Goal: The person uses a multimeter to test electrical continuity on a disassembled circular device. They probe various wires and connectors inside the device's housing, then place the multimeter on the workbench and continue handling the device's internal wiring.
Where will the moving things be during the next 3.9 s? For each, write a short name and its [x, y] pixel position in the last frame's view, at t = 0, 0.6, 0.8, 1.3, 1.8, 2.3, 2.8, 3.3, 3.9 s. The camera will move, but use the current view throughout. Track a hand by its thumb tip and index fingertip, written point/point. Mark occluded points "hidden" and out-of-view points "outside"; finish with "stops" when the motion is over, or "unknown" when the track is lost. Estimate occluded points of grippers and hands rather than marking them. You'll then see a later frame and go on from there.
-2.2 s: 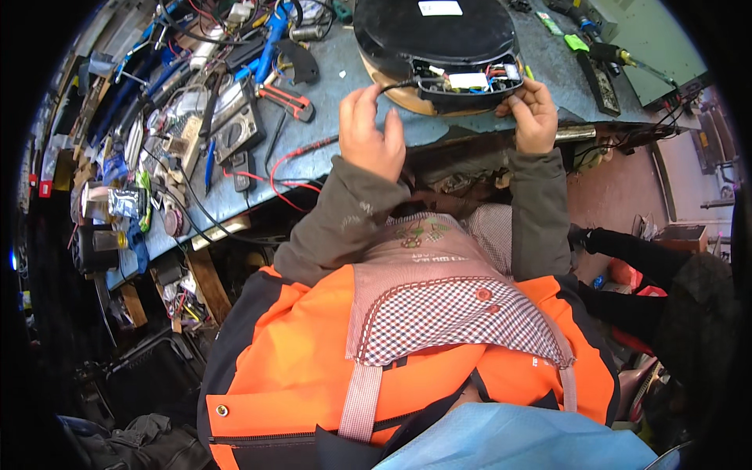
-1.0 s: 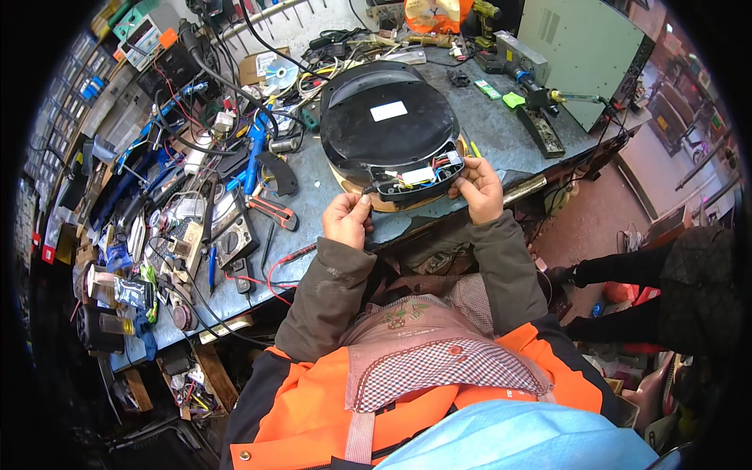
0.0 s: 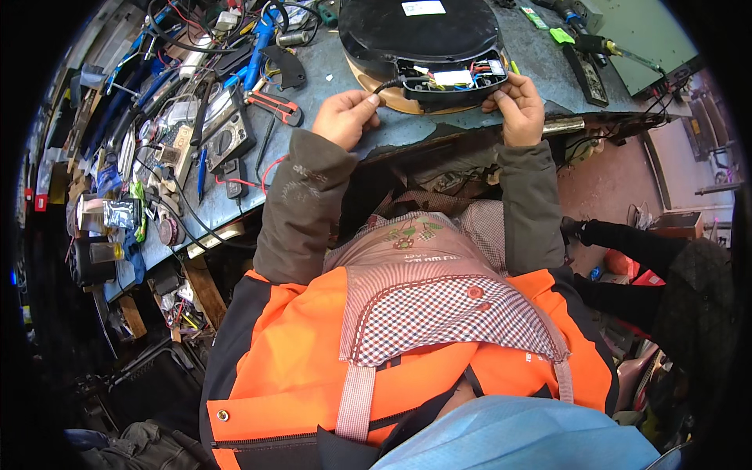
left hand: [377, 97]/[384, 106] [368, 85]/[370, 95] [373, 89]/[370, 93] [374, 102]/[371, 97] [375, 104]/[372, 96] [375, 110]/[369, 99] [373, 98]/[370, 92] [368, 90]/[367, 89] [370, 106]/[366, 94]

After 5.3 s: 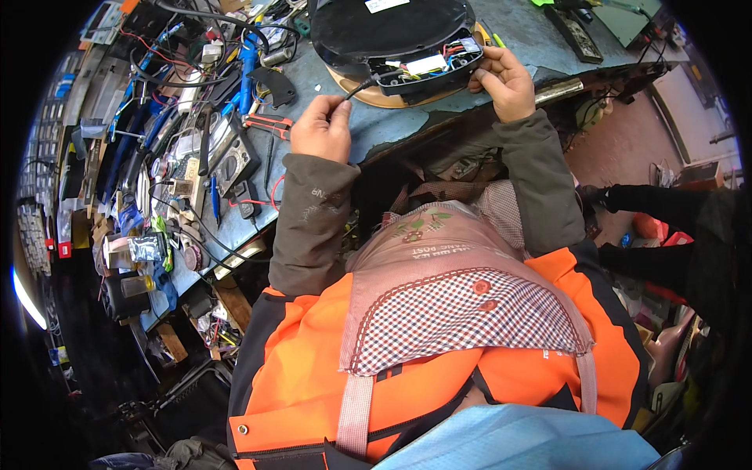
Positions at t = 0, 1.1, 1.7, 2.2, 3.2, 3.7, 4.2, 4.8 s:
black power cord: [351, 93] [342, 160] [341, 147] [337, 151] [367, 97] [361, 116] [346, 129] [347, 128]
left hand: [348, 104]/[346, 103] [193, 201]/[181, 205] [187, 205]/[176, 220] [182, 205]/[172, 216] [199, 189]/[191, 201] [192, 205]/[180, 215] [181, 203]/[171, 205] [211, 206]/[192, 208]
right hand: [478, 70]/[475, 51] [491, 71]/[488, 50] [479, 75]/[476, 52] [478, 75]/[474, 51] [182, 202]/[183, 185] [183, 209]/[184, 199] [269, 302]/[269, 291] [493, 214]/[503, 219]

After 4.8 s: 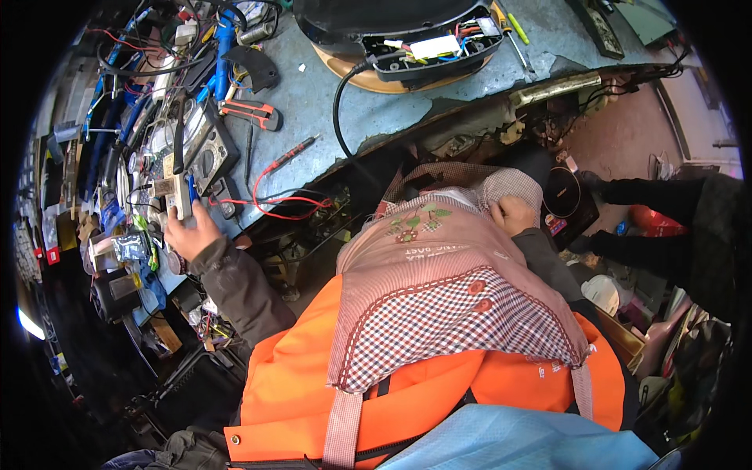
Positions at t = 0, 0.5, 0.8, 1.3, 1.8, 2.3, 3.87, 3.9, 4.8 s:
left hand: [190, 202]/[171, 206] [283, 139]/[278, 133] [302, 137]/[298, 132] [305, 140]/[302, 133] [308, 140]/[305, 133] [308, 140]/[305, 133] [305, 138]/[303, 132] [305, 138]/[303, 132] [417, 54]/[401, 40]

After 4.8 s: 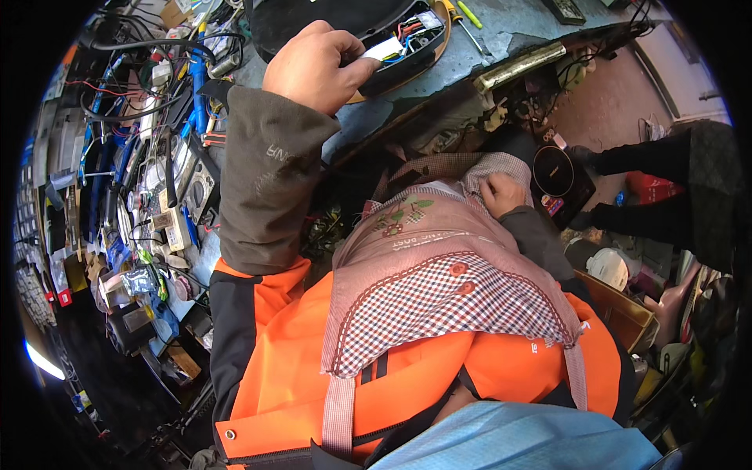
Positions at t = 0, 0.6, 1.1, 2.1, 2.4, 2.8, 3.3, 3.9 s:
black power cord: [303, 134] [303, 134] [303, 134] [397, 113] [389, 119] [380, 109] [392, 119] [378, 118]
colored wire bundle with white connectors: [385, 49] [422, 28] [380, 56] [391, 66] [388, 67] [387, 61] [386, 68] [381, 68]
left hand: [372, 61]/[356, 50] [411, 42]/[403, 32] [331, 85]/[309, 72] [410, 155]/[403, 157] [372, 103]/[351, 88] [360, 73]/[359, 75] [385, 105]/[384, 102] [371, 122]/[366, 112]
right hand: [482, 181]/[492, 186] [482, 181]/[491, 185] [483, 182]/[492, 187] [482, 182]/[491, 186] [482, 182]/[491, 186] [482, 180]/[491, 185] [483, 182]/[491, 186] [466, 158]/[472, 164]

